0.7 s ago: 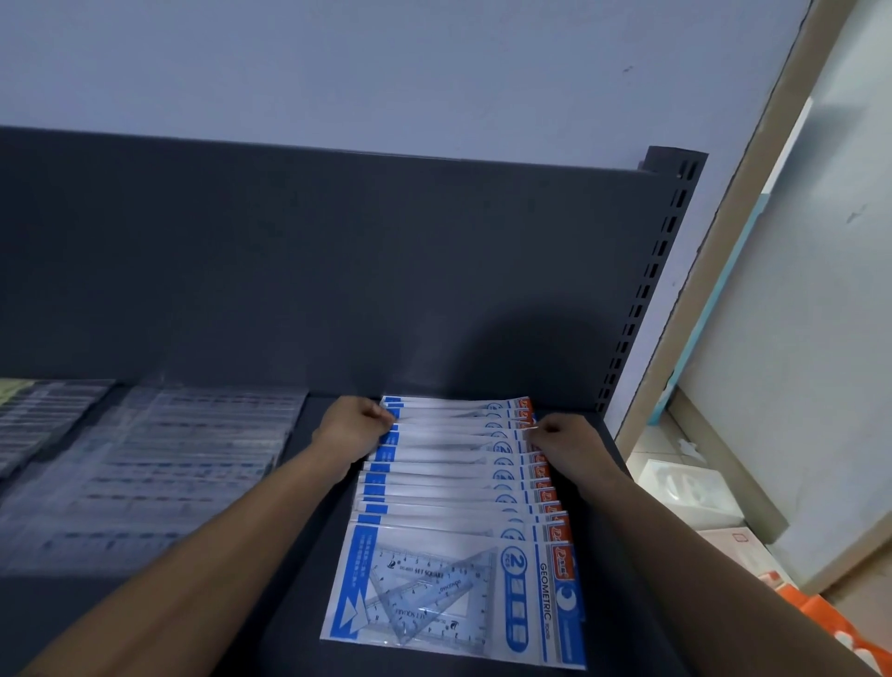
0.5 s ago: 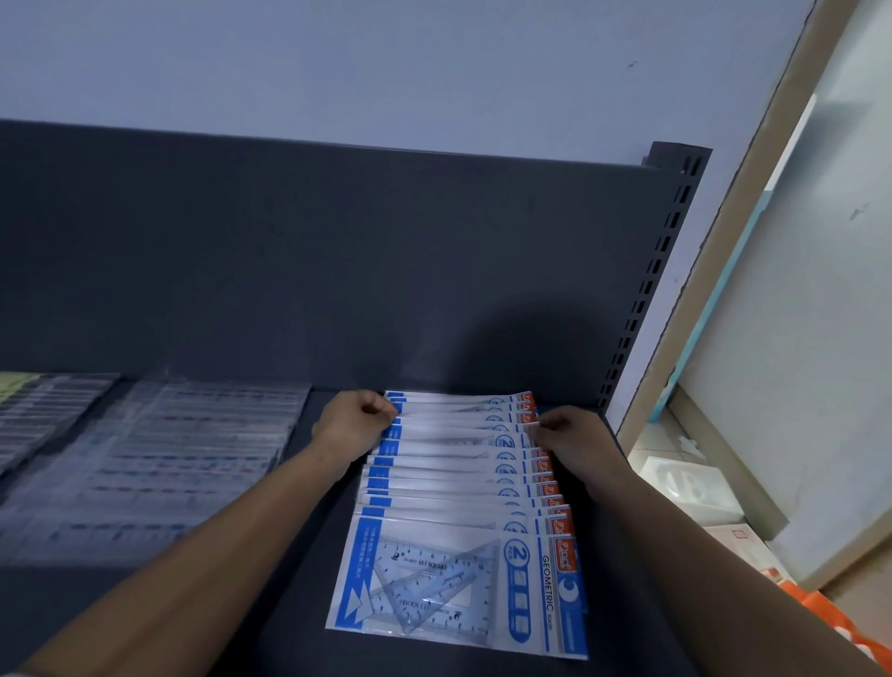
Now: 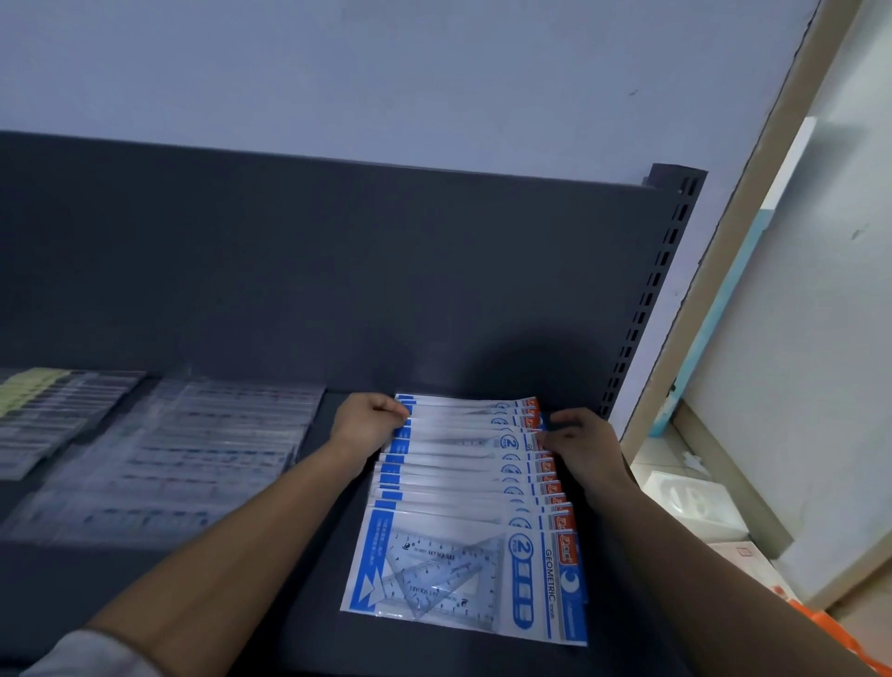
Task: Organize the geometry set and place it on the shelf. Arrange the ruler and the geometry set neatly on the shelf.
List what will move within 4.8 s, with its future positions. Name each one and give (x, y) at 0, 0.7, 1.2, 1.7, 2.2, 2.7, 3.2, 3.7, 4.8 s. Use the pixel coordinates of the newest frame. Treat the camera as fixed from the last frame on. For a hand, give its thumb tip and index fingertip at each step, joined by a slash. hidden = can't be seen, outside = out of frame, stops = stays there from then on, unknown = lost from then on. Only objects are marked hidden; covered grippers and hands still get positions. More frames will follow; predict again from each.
stack of blue and white geometry set packs: (467, 507) (467, 510) (467, 509) (465, 510) (475, 490) stops
stack of clear ruler packs: (188, 458) (188, 458) (188, 458) (188, 458) (188, 458) (220, 464) (228, 470) (231, 470) (190, 463)
left hand: (399, 418)/(408, 419) (404, 492)/(425, 469) (414, 456)/(418, 433) (420, 452)/(428, 430) (326, 413)/(318, 390) (118, 406)/(131, 410) (136, 401)/(145, 399) (163, 369)/(172, 369) (92, 400)/(118, 389)
right hand: (536, 431)/(547, 418) (536, 441)/(541, 422) (520, 440)/(522, 417) (522, 440)/(517, 421) (474, 393)/(487, 364) (288, 402)/(324, 389) (270, 406)/(286, 411) (275, 375)/(304, 384) (261, 414)/(288, 403)

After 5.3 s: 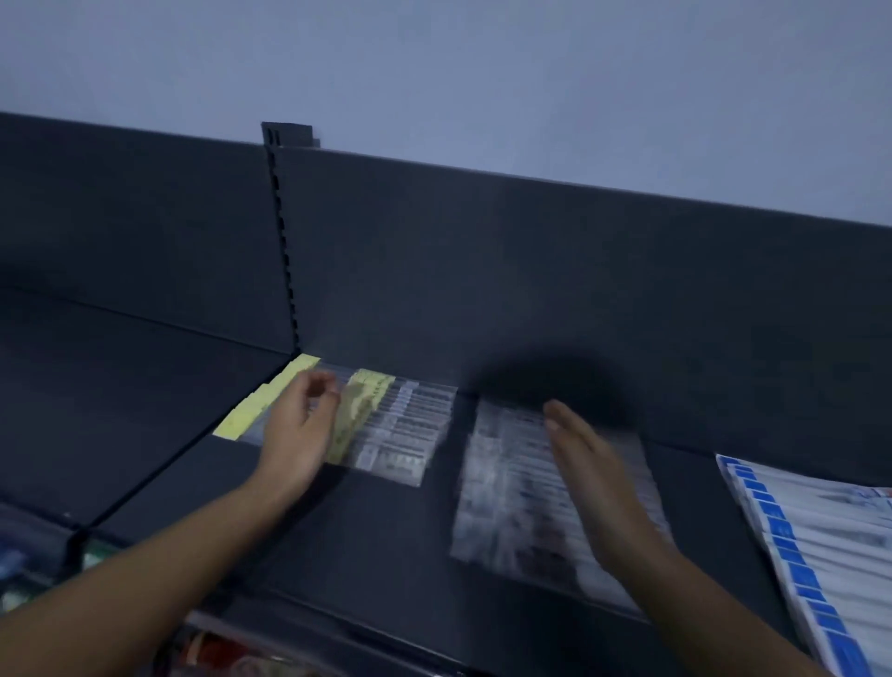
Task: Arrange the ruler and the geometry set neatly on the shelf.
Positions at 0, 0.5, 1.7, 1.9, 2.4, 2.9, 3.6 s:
stack of yellow-labeled ruler packs: (348, 417) (361, 423) stops
left hand: (334, 383)/(341, 374) (269, 350)/(280, 359) (297, 327)/(301, 338) (296, 335)/(305, 346) (269, 347)/(285, 358) (270, 352)/(280, 356) (287, 363)/(290, 362)
right hand: (548, 422)/(546, 393) (435, 387)/(417, 391) (436, 361)/(432, 361) (434, 360)/(427, 362) (439, 393)/(421, 391) (425, 388)/(437, 389) (432, 388)/(441, 384)

